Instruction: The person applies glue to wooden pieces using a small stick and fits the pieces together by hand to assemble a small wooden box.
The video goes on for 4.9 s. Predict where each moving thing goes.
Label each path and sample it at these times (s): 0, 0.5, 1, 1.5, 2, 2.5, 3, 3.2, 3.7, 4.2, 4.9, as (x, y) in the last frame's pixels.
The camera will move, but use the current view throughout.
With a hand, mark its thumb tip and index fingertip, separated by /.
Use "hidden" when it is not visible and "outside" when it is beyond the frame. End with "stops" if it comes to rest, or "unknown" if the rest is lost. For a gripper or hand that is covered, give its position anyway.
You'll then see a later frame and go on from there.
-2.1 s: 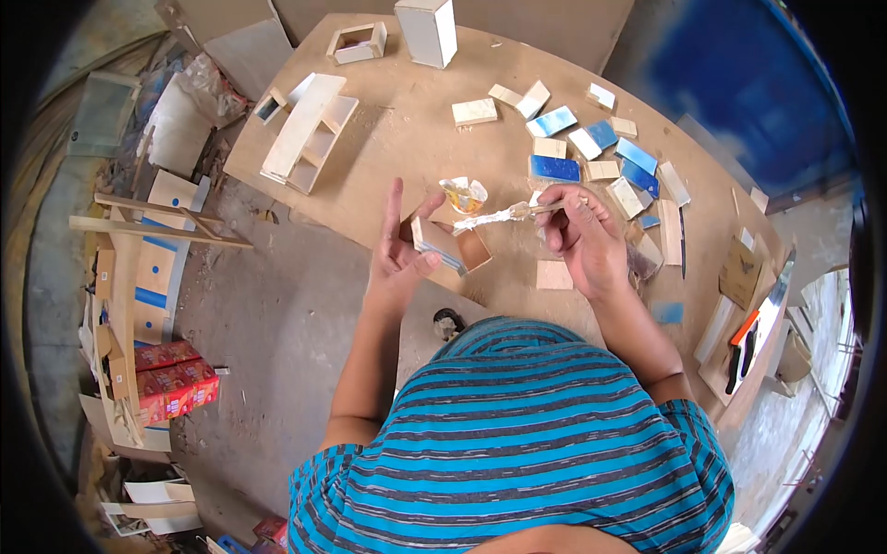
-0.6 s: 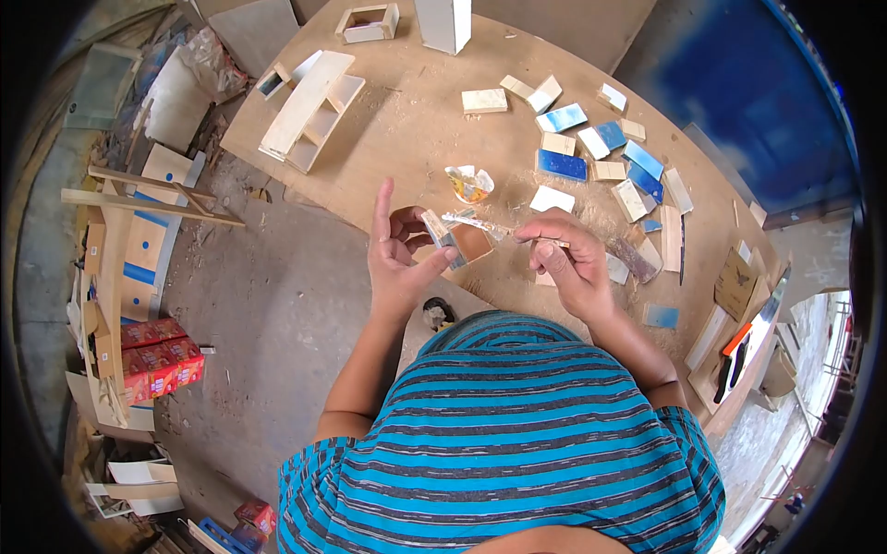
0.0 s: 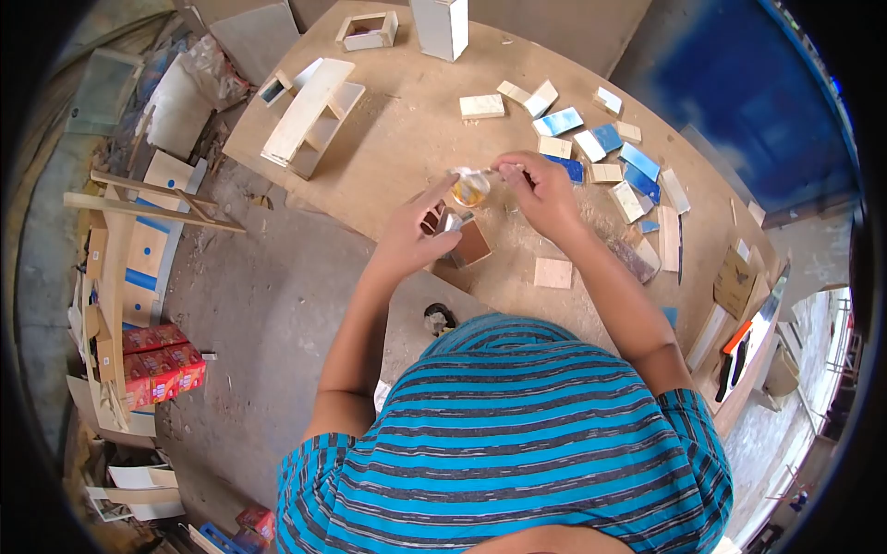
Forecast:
thin glue stick: (488, 170) (505, 159) (484, 179) (478, 181) (479, 187) (493, 172) (482, 178) (482, 172) (490, 188) (519, 179) (562, 198)
yellow plastic glue cup: (470, 190) (470, 190) (470, 190) (470, 190) (470, 190) (470, 185) (455, 175) (460, 184) (465, 198) (467, 194) (506, 193)
square wooden panel with one pale blue face: (449, 222) (434, 204) (426, 184) (431, 172) (433, 184) hidden hidden hidden hidden hidden (415, 189)
left hand: (457, 237)/(455, 182) (436, 213)/(431, 170) (421, 183)/(417, 152) (446, 207)/(465, 172) (427, 189)/(421, 143) (479, 209)/(453, 142) (466, 194)/(435, 117) (470, 197)/(446, 124) (485, 208)/(451, 139) (484, 203)/(456, 138) (461, 271)/(424, 187)
right hand: (507, 166)/(500, 162) (519, 158)/(512, 156) (487, 177)/(485, 173) (481, 178)/(482, 178) (488, 182)/(488, 178) (498, 167)/(493, 164) (493, 192)/(494, 181) (492, 185)/(492, 179) (498, 192)/(494, 188) (561, 158)/(541, 164) (616, 192)/(600, 190)

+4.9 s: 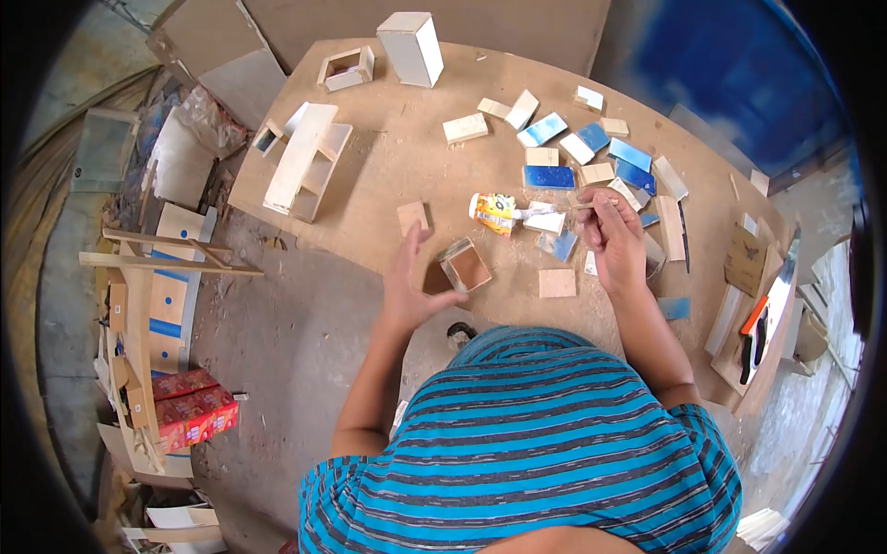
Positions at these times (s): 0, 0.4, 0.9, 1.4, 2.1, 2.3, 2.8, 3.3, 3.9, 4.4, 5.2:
small open wooden box: (464, 266) (463, 267) (460, 249) (460, 238) (462, 232) (464, 230) (467, 232) (460, 227) (454, 220) (412, 257) (405, 265)
thin glue stick: (547, 211) (534, 229) (511, 249) (505, 248) (511, 234) (507, 239) (476, 252) (467, 258) (491, 259) (536, 189) (480, 196)
yellow plastic glue cup: (493, 212) (493, 212) (493, 212) (493, 212) (493, 212) (493, 212) (493, 212) (493, 212) (493, 212) (493, 212) (455, 212)
left hand: (464, 294)/(416, 220) (468, 297)/(421, 230) (443, 260)/(432, 229) (443, 255)/(435, 223) (424, 244)/(450, 228) (423, 241)/(449, 225) (422, 240)/(450, 221) (417, 236)/(443, 220) (409, 233)/(434, 218) (374, 266)/(393, 243) (372, 275)/(385, 255)
right hand: (601, 195)/(584, 196) (581, 206)/(563, 214) (571, 254)/(547, 250) (553, 263)/(533, 256) (566, 241)/(540, 236) (546, 264)/(532, 247) (519, 275)/(503, 262) (511, 296)/(492, 279) (532, 290)/(522, 279) (566, 185)/(554, 185) (494, 184)/(491, 185)

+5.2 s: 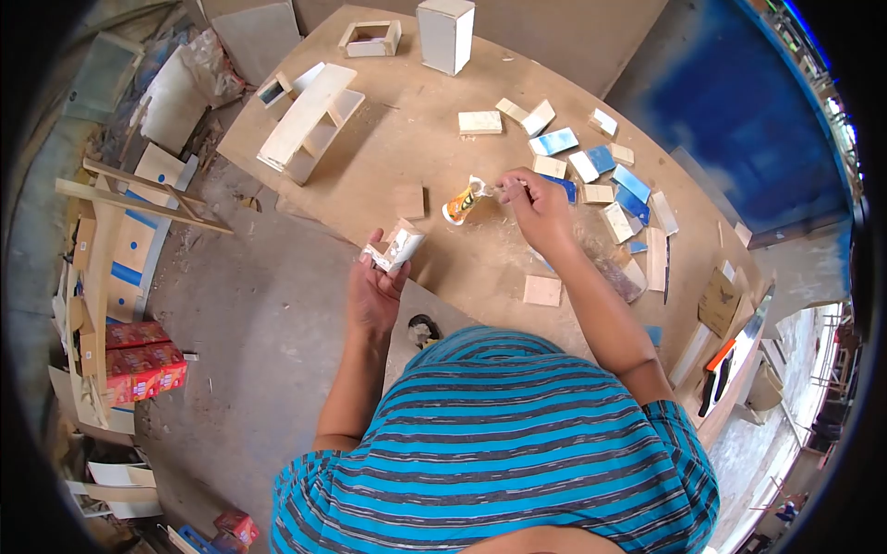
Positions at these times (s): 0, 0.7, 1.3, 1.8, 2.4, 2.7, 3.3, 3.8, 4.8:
small open wooden box: (395, 247) (389, 253) (416, 249) (453, 246) (453, 248) (456, 248) (456, 246) (456, 247) (448, 257)
thin glue stick: (492, 191) hidden hidden (490, 160) stops
square wooden panel with one pale blue face: (409, 202) (409, 202) (440, 177) (503, 269) (471, 271) (471, 267) (469, 267) (469, 266) (434, 275)
left hand: (362, 250)/(377, 232) (362, 259)/(372, 234) (397, 263)/(389, 228) (447, 274)/(432, 217) (458, 289)/(426, 218) (460, 284)/(424, 217) (457, 280)/(421, 219) (455, 281)/(419, 217) (442, 295)/(428, 218)
right hand: (508, 182)/(503, 183) (430, 189)/(416, 185) (453, 183)/(448, 173) (514, 272)/(504, 257) (488, 273)/(477, 257) (489, 269)/(477, 252) (489, 270)/(474, 243) (491, 269)/(472, 210) (506, 274)/(475, 186)

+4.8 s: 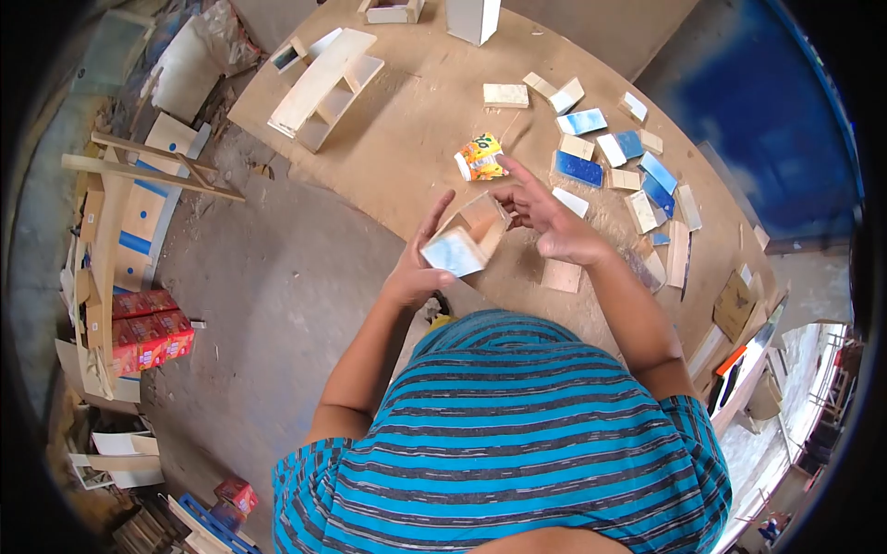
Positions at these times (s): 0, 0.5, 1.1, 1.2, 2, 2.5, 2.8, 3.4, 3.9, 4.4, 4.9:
small open wooden box: (467, 235) (486, 228) (490, 232) (490, 231) (489, 228) (488, 228) (488, 225) (491, 220) (495, 218) (495, 222) (493, 245)
square wooden panel with one pale blue face: (452, 253) (472, 250) (466, 240) (465, 240) (463, 234) (463, 233) (462, 227) (465, 220) (471, 209) (468, 216) (467, 247)
left hand: (459, 276)/(448, 192) (463, 262)/(461, 175) (454, 253)/(447, 224) (454, 248)/(449, 224) (457, 251)/(455, 223) (454, 278)/(457, 222) (455, 264)/(452, 215) (466, 249)/(461, 205) (465, 243)/(461, 209) (459, 246)/(463, 217) (450, 263)/(452, 236)
right hand: (530, 258)/(500, 161) (526, 225)/(516, 191) (527, 229)/(517, 208) (524, 222)/(517, 209) (522, 225)/(513, 206) (521, 239)/(513, 209) (525, 237)/(515, 206) (520, 240)/(525, 200) (522, 234)/(527, 204) (523, 241)/(525, 211) (538, 257)/(529, 226)

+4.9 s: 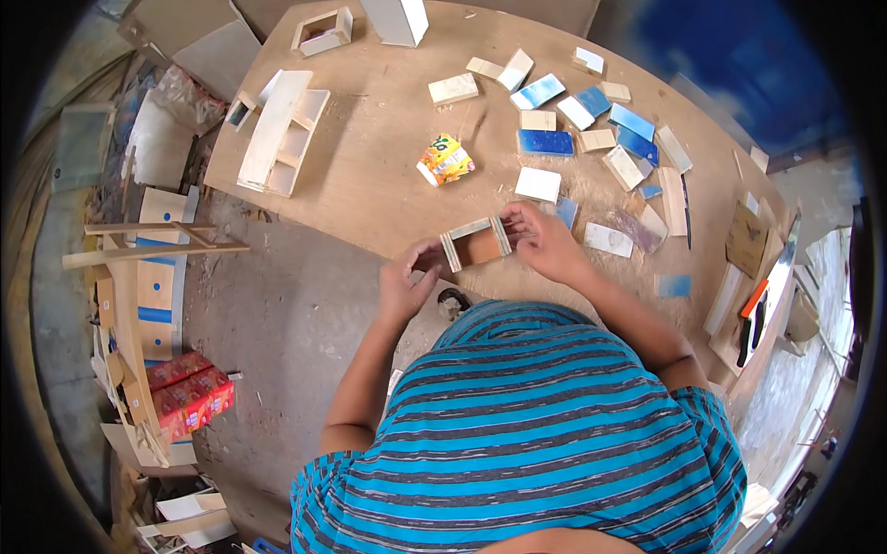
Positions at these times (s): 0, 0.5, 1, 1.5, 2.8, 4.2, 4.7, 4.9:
square wooden panel with one pale blue face: (450, 252) (468, 265) (477, 265) (481, 266) (478, 254) (498, 257) stops
white rectangular wooden panel: (608, 240) (608, 240) (608, 240) (608, 240) hidden (507, 224) stops
left hand: (440, 270)/(435, 244) (466, 274)/(462, 193) (477, 270)/(470, 187) (471, 271)/(456, 183) (473, 268)/(422, 205) (489, 274)/(447, 203) stops
right hand: (523, 244)/(506, 215) (514, 194)/(497, 165) (568, 216)/(558, 177) (501, 272)/(478, 200) (573, 218)/(573, 202) (509, 224)/(498, 209) stops

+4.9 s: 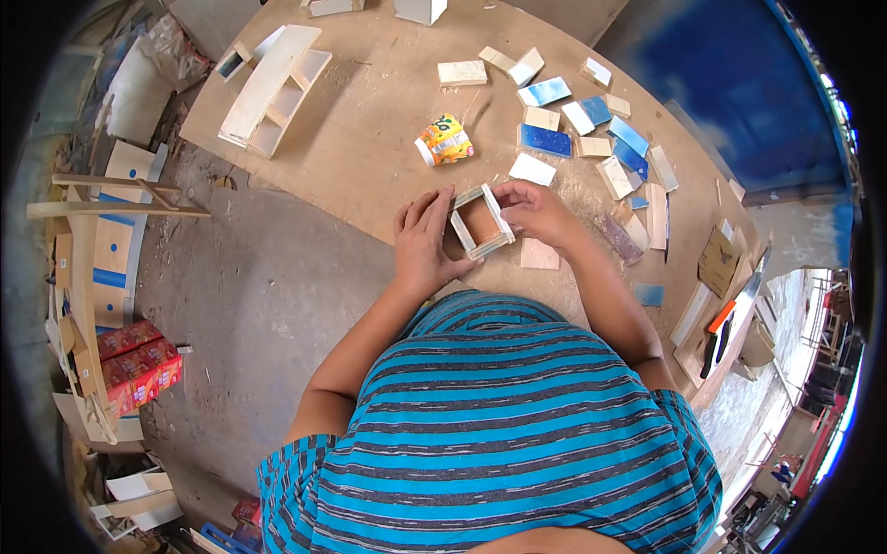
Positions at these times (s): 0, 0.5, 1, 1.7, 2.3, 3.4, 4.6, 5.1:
small open wooden box: (481, 222) (480, 222) (471, 213) (476, 203) (486, 236) (503, 230) (504, 254) (510, 238)
square wooden panel with one pale blue face: (489, 245) (489, 245) (481, 237) (478, 237) (480, 250) (511, 262) (496, 232) (516, 274)
white rectangular wooden panel: (499, 213) (499, 214) (492, 204) (510, 188) (589, 224) (617, 229) stops
pinkish plywood panel: (539, 253) (539, 253) (539, 253) (539, 253) (539, 253) (529, 224) (530, 241) (529, 228)
left hand: (475, 263)/(449, 186) (474, 262)/(450, 187) (473, 259)/(435, 181) (492, 262)/(444, 160) (492, 275)/(461, 193) (493, 276)/(464, 180) (487, 273)/(492, 239) (488, 277)/(481, 183)
right hand: (501, 217)/(490, 197) (501, 217)/(491, 196) (512, 233)/(490, 193) (517, 243)/(511, 183) (606, 223)/(604, 216) (540, 231)/(523, 197) (538, 285)/(530, 212) (538, 241)/(514, 214)

